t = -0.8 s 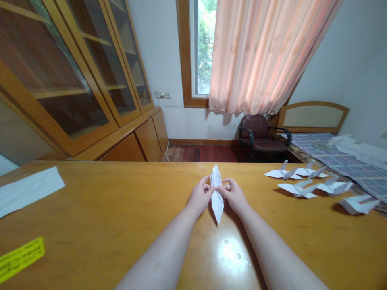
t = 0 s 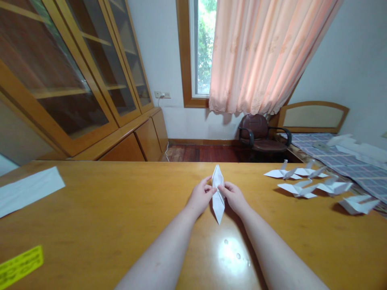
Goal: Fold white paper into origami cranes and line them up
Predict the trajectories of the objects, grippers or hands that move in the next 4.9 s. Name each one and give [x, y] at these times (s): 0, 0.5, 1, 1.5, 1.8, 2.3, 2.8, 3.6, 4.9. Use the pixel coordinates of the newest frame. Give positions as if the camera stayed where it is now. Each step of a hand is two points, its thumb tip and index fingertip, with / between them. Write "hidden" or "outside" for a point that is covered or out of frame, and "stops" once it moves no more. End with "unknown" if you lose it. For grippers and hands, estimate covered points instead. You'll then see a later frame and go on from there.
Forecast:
left hand: [216, 189]/[213, 177] [217, 189]/[216, 180] [217, 189]/[216, 185] [218, 189]/[216, 191] [218, 190]/[215, 191] [218, 189]/[215, 192] [218, 190]/[216, 192] [218, 190]/[217, 192] [213, 186]/[212, 191]

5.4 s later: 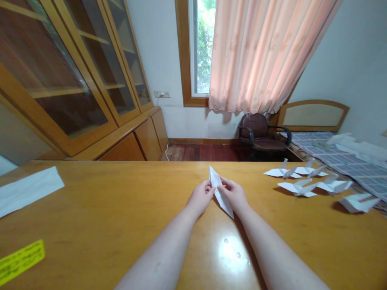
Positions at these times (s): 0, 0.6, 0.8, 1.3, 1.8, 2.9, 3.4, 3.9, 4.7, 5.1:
right hand: [218, 187]/[218, 178] [219, 186]/[220, 185] [220, 185]/[221, 187] [219, 187]/[219, 188] [219, 187]/[217, 188] stops

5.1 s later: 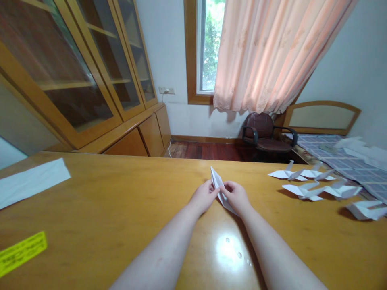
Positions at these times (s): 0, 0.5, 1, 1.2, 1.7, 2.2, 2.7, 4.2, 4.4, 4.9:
left hand: [219, 189]/[218, 188] [219, 189]/[218, 189] [218, 187]/[219, 188] [218, 187]/[219, 187] [217, 185]/[219, 184] stops
right hand: [221, 187]/[219, 189] [222, 186]/[220, 189] [224, 184]/[221, 187] [225, 183]/[221, 185] [226, 181]/[223, 182] [224, 183]/[223, 183] [223, 184]/[222, 185] [225, 183]/[225, 187] stops

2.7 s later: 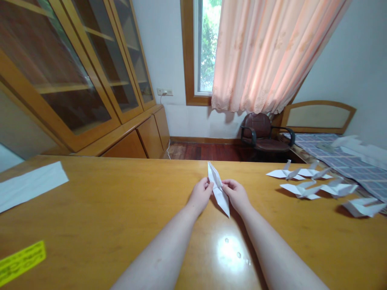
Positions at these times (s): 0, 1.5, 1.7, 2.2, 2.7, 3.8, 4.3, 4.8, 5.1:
partly folded white origami crane: [218, 188] [218, 189] [218, 190] [218, 190] [218, 190] [220, 186] [220, 181] [219, 177] [220, 175]

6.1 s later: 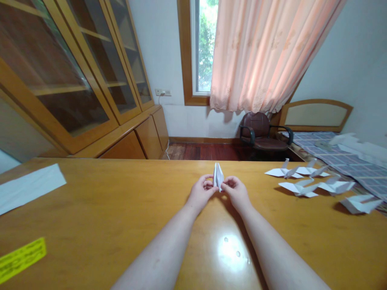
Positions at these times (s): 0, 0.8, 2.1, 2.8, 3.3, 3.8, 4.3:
left hand: [218, 188]/[215, 178] [216, 187]/[213, 179] [217, 186]/[217, 186] [216, 184]/[215, 182] [215, 184]/[215, 185] [215, 185]/[212, 179] [216, 186]/[215, 187]

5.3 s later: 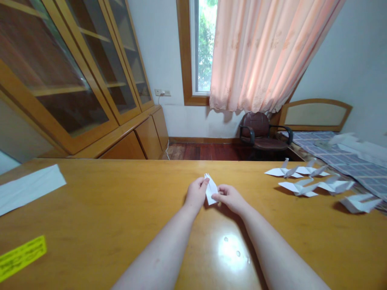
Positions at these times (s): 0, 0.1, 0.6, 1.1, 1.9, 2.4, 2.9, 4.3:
partly folded white origami crane: [211, 190] [211, 189] [215, 181] [217, 179] [216, 185] stops
left hand: [209, 179]/[209, 188] [208, 178]/[209, 186] [211, 181]/[210, 176] [215, 186]/[215, 181] [209, 188]/[215, 189] [215, 188]/[211, 186] [215, 187]/[212, 186] [214, 186]/[212, 173]
right hand: [213, 196]/[214, 197] [213, 195]/[214, 196] [216, 187]/[217, 189] [219, 184]/[220, 174] [218, 186]/[218, 185] [219, 185]/[222, 183] [219, 184]/[220, 185] [219, 186]/[218, 181]

